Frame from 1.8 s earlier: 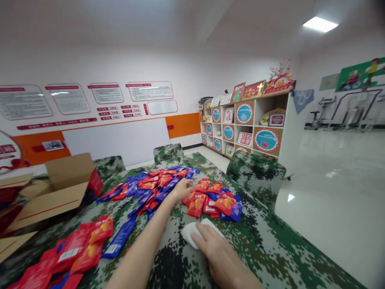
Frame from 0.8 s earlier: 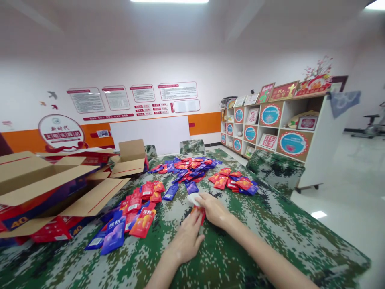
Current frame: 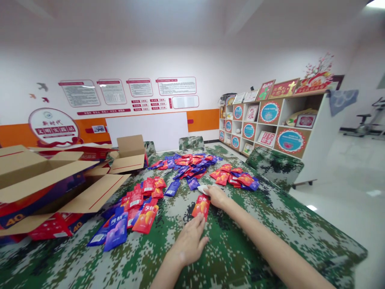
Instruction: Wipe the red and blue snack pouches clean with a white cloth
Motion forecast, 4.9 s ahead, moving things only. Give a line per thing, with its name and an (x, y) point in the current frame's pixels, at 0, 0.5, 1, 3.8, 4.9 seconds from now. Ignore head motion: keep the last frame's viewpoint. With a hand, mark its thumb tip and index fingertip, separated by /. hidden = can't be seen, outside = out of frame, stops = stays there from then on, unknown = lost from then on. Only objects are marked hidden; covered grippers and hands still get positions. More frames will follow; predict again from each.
white cloth: (204, 189) (202, 200) (207, 187) (205, 189) (223, 192)
red snack pouch: (202, 207) (200, 213) (205, 208) (202, 203) (222, 163)
left hand: (207, 241)/(208, 219) (208, 240)/(209, 219) (209, 226)/(206, 213) (208, 224)/(202, 208) (223, 164)/(223, 161)
right hand: (210, 196)/(203, 192) (206, 211)/(198, 204) (217, 195)/(207, 185) (213, 196)/(203, 189) (228, 204)/(218, 195)

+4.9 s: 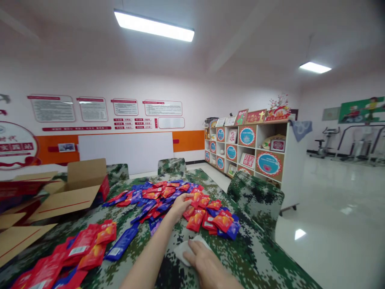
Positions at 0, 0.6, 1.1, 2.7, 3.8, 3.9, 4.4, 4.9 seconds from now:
white cloth: (189, 250) (193, 248) (178, 240) hidden hidden (146, 251) (160, 248) (169, 249)
red snack pouch: (195, 198) (202, 203) stops
blue snack pouch: (155, 226) (155, 226) (156, 234) outside outside outside (153, 275) (139, 266)
left hand: (194, 201)/(194, 197) (195, 208)/(197, 204) (155, 268)/(159, 244) outside outside outside outside/(147, 279) outside/(129, 282)
right hand: (194, 274)/(182, 256) (202, 275)/(185, 254) (192, 251)/(178, 238) unknown

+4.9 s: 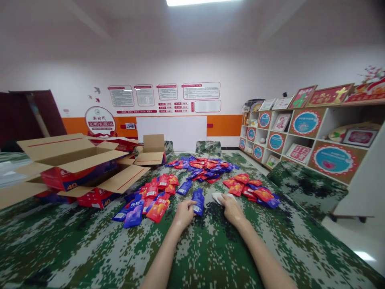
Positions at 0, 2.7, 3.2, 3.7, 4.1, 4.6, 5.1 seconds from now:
white cloth: (219, 197) (202, 196) (202, 195) (210, 199) stops
blue snack pouch: (198, 201) (198, 210) (200, 208) (192, 199) (167, 179) (166, 173) (167, 175)
left hand: (191, 207)/(197, 204) (200, 241)/(202, 221) (207, 225)/(200, 209) (189, 213)/(198, 200) (165, 186)/(169, 179) (166, 174)/(166, 171) (167, 173)/(166, 174)
right hand: (228, 206)/(218, 197) (205, 203)/(199, 199) (207, 202)/(200, 195) (220, 208)/(209, 198) stops

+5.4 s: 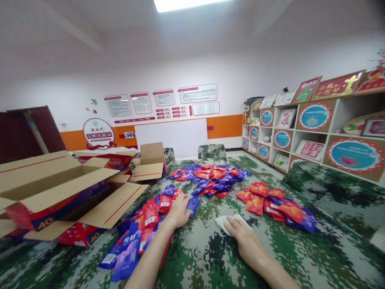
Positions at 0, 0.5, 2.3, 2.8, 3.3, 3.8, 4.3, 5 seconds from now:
white cloth: (229, 223) (227, 226) (215, 221) (230, 227) (233, 229) (212, 246) (213, 218) (217, 221)
blue snack pouch: (192, 206) (209, 234) (213, 244) (218, 234) (213, 240) (211, 232) (211, 242) (211, 243)
left hand: (190, 210)/(190, 199) (222, 277)/(219, 246) outside/(222, 262) (222, 257)/(219, 235) (204, 249)/(210, 242) outside/(220, 265) stops
right hand: (242, 240)/(224, 224) (242, 237)/(226, 224) (223, 229)/(212, 222) (248, 239)/(228, 220) (252, 243)/(233, 223) (221, 267)/(206, 253) (218, 226)/(207, 219) (224, 237)/(213, 225)

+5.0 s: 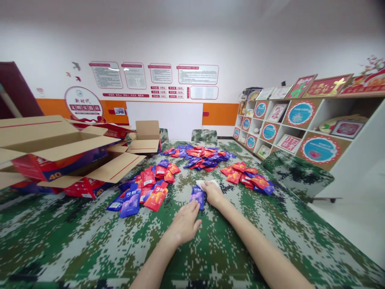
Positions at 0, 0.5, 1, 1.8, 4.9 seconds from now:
white cloth: (204, 184) (212, 189) (214, 192) (214, 185) (223, 196)
blue snack pouch: (197, 197) (199, 198) (190, 192) (159, 162) (156, 166)
bunch of red and blue snack pouches: (203, 158) (203, 158) (203, 158) (203, 158) (200, 182)
left hand: (201, 222)/(202, 206) (199, 204)/(194, 193) (185, 192)/(187, 189) (156, 164)/(156, 165) (197, 209)/(193, 177)
right hand: (208, 194)/(200, 187) (221, 196)/(209, 187) (226, 199)/(213, 189) (222, 197)/(212, 187) (210, 165)/(209, 165)

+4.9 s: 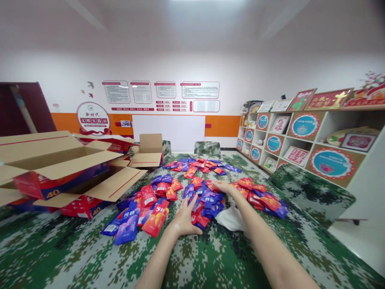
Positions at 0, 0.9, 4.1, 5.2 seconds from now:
white cloth: (230, 219) (229, 224) hidden (256, 207)
blue snack pouch: hidden hidden (237, 228) (249, 204)
left hand: (201, 236)/(196, 195) (179, 233)/(187, 222) (248, 261)/(249, 242) (249, 214)/(250, 207)
right hand: (214, 181)/(213, 181) (248, 236)/(228, 221) unknown

